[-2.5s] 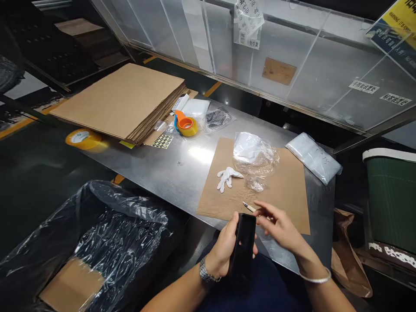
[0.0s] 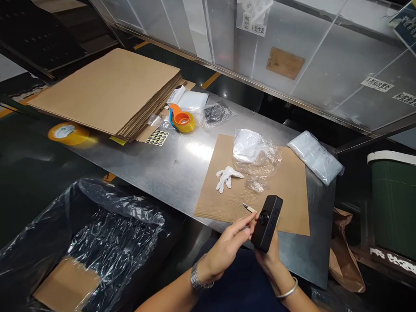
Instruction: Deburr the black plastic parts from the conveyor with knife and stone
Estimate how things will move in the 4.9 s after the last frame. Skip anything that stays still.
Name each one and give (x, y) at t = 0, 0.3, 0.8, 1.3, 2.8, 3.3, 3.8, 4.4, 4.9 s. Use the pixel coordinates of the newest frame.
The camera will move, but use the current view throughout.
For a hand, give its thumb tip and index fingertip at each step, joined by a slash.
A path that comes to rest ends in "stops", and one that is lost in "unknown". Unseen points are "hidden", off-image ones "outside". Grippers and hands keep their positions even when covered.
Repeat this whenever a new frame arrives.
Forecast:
black plastic housing: (266, 223) (268, 225) (268, 227) (268, 229) (259, 219) (231, 204) stops
small clear plastic bag: hidden hidden hidden hidden hidden hidden (254, 148) (243, 181) (234, 198)
left hand: (252, 229)/(258, 214) (258, 246)/(263, 219) (255, 248)/(263, 220) (258, 247)/(264, 222) (247, 235)/(253, 216) (228, 206)/(231, 201) (227, 208)/(228, 203) (239, 181)/(241, 180) (230, 198)/(236, 196)
right hand: (257, 222)/(254, 221) (258, 224)/(259, 227) (256, 226)/(260, 229) (254, 230)/(261, 232) (255, 216)/(255, 223) (244, 190)/(242, 191) (245, 150)/(246, 147) (235, 197)/(231, 195) (244, 192)/(247, 199)

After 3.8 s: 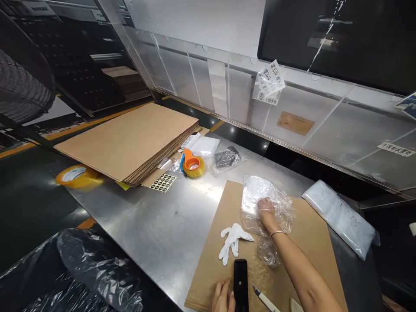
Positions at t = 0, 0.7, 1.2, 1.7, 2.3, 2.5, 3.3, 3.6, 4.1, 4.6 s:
black plastic housing: (240, 285) (240, 285) (240, 285) (240, 285) (240, 285) (240, 285) (240, 285) (240, 285) (243, 289) outside
small clear plastic bag: (265, 201) (257, 258) (246, 295) (233, 282) (232, 284) (240, 288) (232, 293) (215, 291) (220, 296) (228, 303)
left hand: (231, 294)/(232, 280) (252, 260)/(253, 256) (241, 297)/(248, 287) (226, 270)/(229, 267) (225, 276)/(230, 268) (234, 281)/(239, 275) (224, 305)/(225, 302) (208, 292)/(216, 278) (212, 300)/(215, 300) (224, 311)/outside
right hand: (256, 203)/(257, 198) (247, 290)/(241, 284) (261, 285)/(264, 296) (281, 227)/(277, 224) (272, 225)/(271, 222) (266, 247)/(259, 259) (233, 301)/(238, 308) (247, 298)/(246, 303) (250, 309)/outside outside

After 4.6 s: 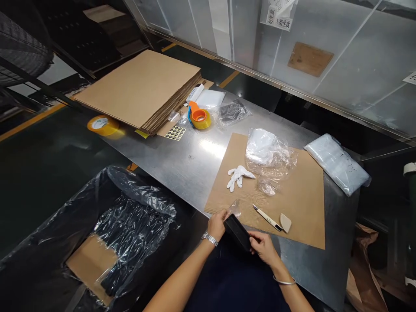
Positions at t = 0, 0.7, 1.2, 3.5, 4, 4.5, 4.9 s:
black plastic housing: (238, 233) (253, 227) (244, 225) hidden hidden hidden hidden
black plastic housing: hidden hidden hidden hidden outside outside (278, 240)
small clear plastic bag: (233, 211) (243, 222) (241, 223) hidden hidden hidden hidden
left hand: (230, 214)/(229, 216) (242, 231)/(245, 224) (245, 245)/(251, 238) unknown
right hand: (250, 236)/(245, 232) (260, 232)/(256, 231) (254, 231)/(252, 223) unknown

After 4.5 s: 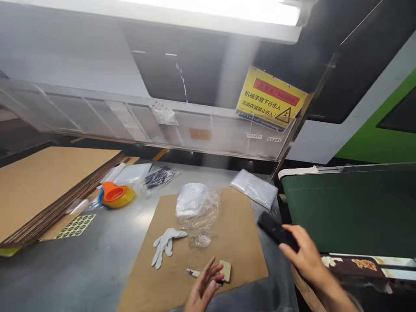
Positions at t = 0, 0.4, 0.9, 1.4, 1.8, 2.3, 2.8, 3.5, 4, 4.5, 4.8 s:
black plastic housing: (278, 232) (162, 296) outside outside outside outside outside outside outside outside outside
beige deburring stone: (225, 270) (216, 273) (199, 277) outside outside (154, 311) outside (159, 302) outside (203, 285) (216, 266)
left hand: (211, 282)/(215, 263) (176, 293)/(179, 271) outside/(170, 304) outside (122, 284)/(162, 265) (127, 287)/(160, 276) (133, 276)/(156, 269) (159, 299)/(160, 297) (150, 286)/(145, 297) outside/(149, 304) outside
right hand: (283, 241)/(282, 226) (219, 270)/(218, 265) (185, 291)/(184, 267) outside outside outside/(143, 293) outside outside/(151, 297) outside (194, 271)/(197, 261) outside

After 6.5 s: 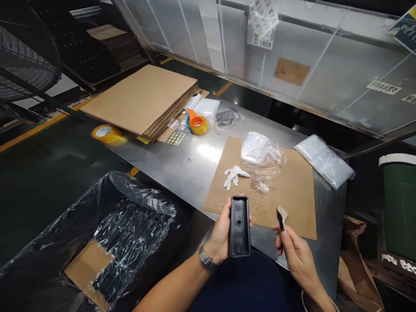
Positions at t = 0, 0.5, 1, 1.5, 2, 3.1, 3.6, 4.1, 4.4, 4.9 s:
black plastic housing: (239, 226) (234, 223) (230, 225) (230, 226) (229, 227) (228, 230) (229, 231) (232, 230) stops
utility knife: (281, 225) (265, 264) (256, 266) (257, 265) (256, 267) (256, 270) (257, 272) (258, 271) (261, 267) (257, 263)
left hand: (232, 199)/(246, 196) (222, 196)/(237, 190) (216, 199)/(231, 190) (215, 201)/(229, 190) (213, 204)/(226, 190) (212, 205)/(225, 192) (213, 208)/(226, 194) (221, 202)/(233, 195) stops
right hand: (281, 234)/(272, 226) (272, 273)/(265, 252) (265, 274)/(261, 252) (265, 275)/(260, 251) (263, 277)/(259, 254) (263, 278)/(258, 255) (264, 281)/(260, 259) (266, 279)/(261, 256) (269, 272)/(268, 272) (265, 270)/(266, 270)

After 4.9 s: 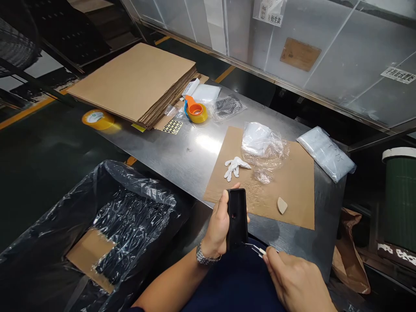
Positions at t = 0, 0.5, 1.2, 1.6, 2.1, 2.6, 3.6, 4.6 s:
black plastic housing: (237, 219) (235, 215) (236, 213) (235, 213) (236, 215) (230, 210) (227, 212) (225, 212)
utility knife: (264, 254) (262, 253) (264, 253) (270, 245) (265, 238) (262, 243) (247, 257) (246, 258)
left hand: (226, 190)/(239, 184) (223, 188)/(235, 182) (222, 188)/(235, 180) (220, 188)/(233, 179) (221, 190)/(233, 180) (212, 187)/(226, 177) (207, 191)/(221, 179) (201, 197)/(214, 179)
right hand: (271, 259)/(270, 259) (264, 250)/(263, 269) (259, 247)/(256, 248) (270, 250)/(262, 244) (257, 239)/(258, 250) (262, 245)/(256, 255) (250, 261)/(250, 282) (245, 260)/(246, 283)

